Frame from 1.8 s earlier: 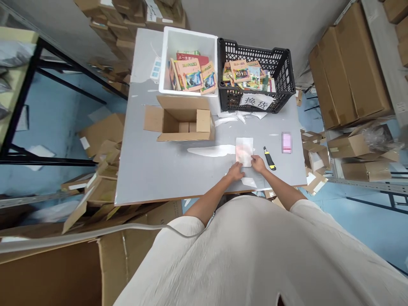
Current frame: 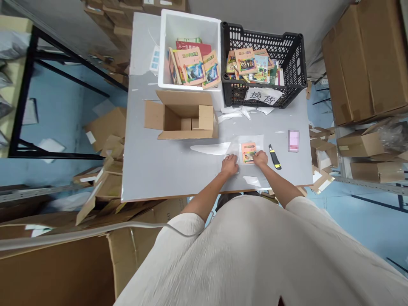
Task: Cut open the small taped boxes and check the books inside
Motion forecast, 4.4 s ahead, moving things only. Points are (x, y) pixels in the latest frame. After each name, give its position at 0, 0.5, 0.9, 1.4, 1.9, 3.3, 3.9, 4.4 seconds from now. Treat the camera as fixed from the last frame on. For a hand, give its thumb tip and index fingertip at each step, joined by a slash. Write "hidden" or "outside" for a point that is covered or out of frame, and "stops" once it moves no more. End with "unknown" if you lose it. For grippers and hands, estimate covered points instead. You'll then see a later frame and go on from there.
small orange book: (249, 152) (257, 150) (261, 153) stops
translucent white wrapping sheet: (241, 148) (249, 146) (252, 144) (242, 152) (245, 153) (201, 115) (189, 124) (175, 120)
left hand: (236, 165)/(238, 158) (248, 159)/(249, 153) (247, 156)/(250, 153) (234, 158)/(237, 154) (238, 162)/(242, 157) (195, 128)/(198, 118) (184, 134)/(185, 122) (199, 132)/(202, 124)
right hand: (254, 155)/(256, 155) (263, 153)/(263, 153) (266, 158)/(265, 156) (269, 156)/(267, 154) (250, 163)/(247, 159) (204, 117)/(203, 117) (196, 125)/(193, 119) (209, 127)/(207, 123)

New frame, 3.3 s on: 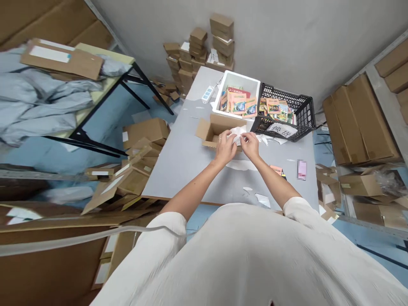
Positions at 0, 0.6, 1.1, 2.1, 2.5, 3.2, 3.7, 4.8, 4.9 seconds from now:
small orange book: (277, 172) (277, 172) (277, 172) (274, 174) (273, 174) (267, 175) (267, 169) (264, 167) (262, 167)
translucent white wrapping sheet: (238, 135) (222, 140) (215, 136) (219, 136) stops
left hand: (234, 143)/(236, 136) (219, 147)/(222, 138) (232, 147)/(234, 142) (266, 181)/(267, 177) (267, 184)/(267, 179) unknown
right hand: (240, 137)/(239, 137) (229, 142)/(226, 138) (239, 145)/(236, 142) (274, 185)/(271, 180) (271, 186)/(270, 180) (269, 181)/(269, 180) (267, 170)/(270, 173) (266, 170)/(267, 170) (265, 171)/(264, 170)

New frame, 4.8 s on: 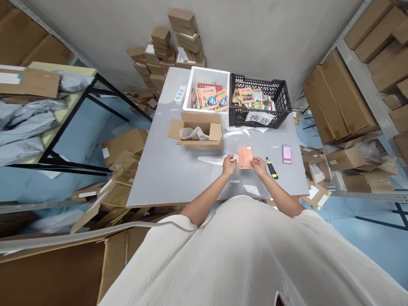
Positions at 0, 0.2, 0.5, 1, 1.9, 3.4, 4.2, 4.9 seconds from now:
small orange book: (245, 157) (244, 157) (243, 157) (241, 161) (243, 147) (194, 97) (186, 97) (186, 97)
open small cardboard box: (198, 133) (198, 133) (198, 133) (198, 133) (198, 133) (199, 135) (207, 139) (207, 140)
left hand: (237, 159)/(236, 158) (243, 158)/(241, 159) (242, 157)/(239, 160) (236, 159)/(236, 160) (237, 157)/(235, 155) (176, 139)/(176, 131) (175, 134)/(176, 130) (188, 143)/(181, 131)
right hand: (248, 160)/(250, 160) (247, 161)/(247, 160) (244, 166)/(240, 164) (247, 167)/(247, 166) (249, 155)/(246, 151) (197, 107)/(204, 106) (226, 129)/(227, 129) (222, 125)/(222, 128)

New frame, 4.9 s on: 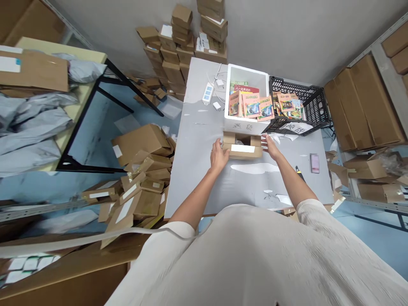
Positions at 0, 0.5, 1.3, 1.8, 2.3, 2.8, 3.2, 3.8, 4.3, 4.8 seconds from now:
open small cardboard box: (242, 146) (242, 147) (229, 162) (189, 173) (158, 168) (121, 214) stops
left hand: (228, 150)/(220, 138) (230, 152)/(218, 136) (222, 181)/(199, 174) (178, 211)/(143, 212) (147, 213)/(108, 212) (148, 220)/(112, 220) (152, 257)/(119, 270) outside outside outside
right hand: (265, 134)/(260, 136) (259, 143)/(261, 135) (254, 164)/(250, 157) (212, 182)/(206, 170) (171, 182)/(175, 159) (167, 191)/(169, 184) (155, 228)/(157, 222) outside/(118, 297) outside (124, 287)/(123, 290)

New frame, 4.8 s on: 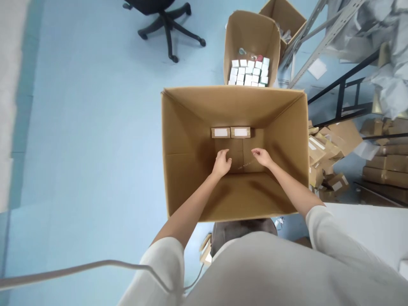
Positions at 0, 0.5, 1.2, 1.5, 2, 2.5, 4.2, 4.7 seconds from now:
small taped box with white label: (240, 132) (240, 132) (241, 131) (242, 133) (242, 135) (244, 135) (243, 146) (296, 176)
right hand: (253, 154)/(250, 152) (247, 148)/(245, 146) (246, 143)/(246, 134) (245, 142)/(247, 131) (245, 138)/(249, 129) (247, 142)/(253, 130) (249, 161)/(254, 141) (287, 187)/(304, 170)

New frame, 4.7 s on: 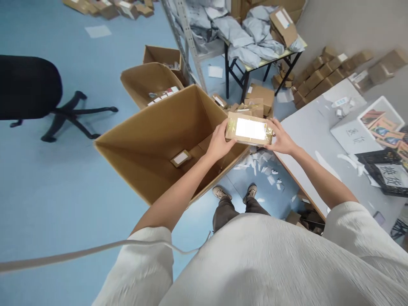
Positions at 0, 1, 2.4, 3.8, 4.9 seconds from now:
small taped box with white label: (251, 129) (320, 157) (310, 158) hidden hidden
small taped box with white label: (181, 158) (181, 158) (181, 158) (181, 158) (162, 144)
left hand: (235, 140)/(228, 119) (293, 155)/(295, 149) (210, 157)/(208, 149) (182, 160)/(179, 159) (184, 159)/(182, 158)
right hand: (262, 148)/(265, 120) (307, 172)/(309, 161) (226, 150)/(222, 144) (182, 156)/(179, 152) (181, 157)/(178, 151)

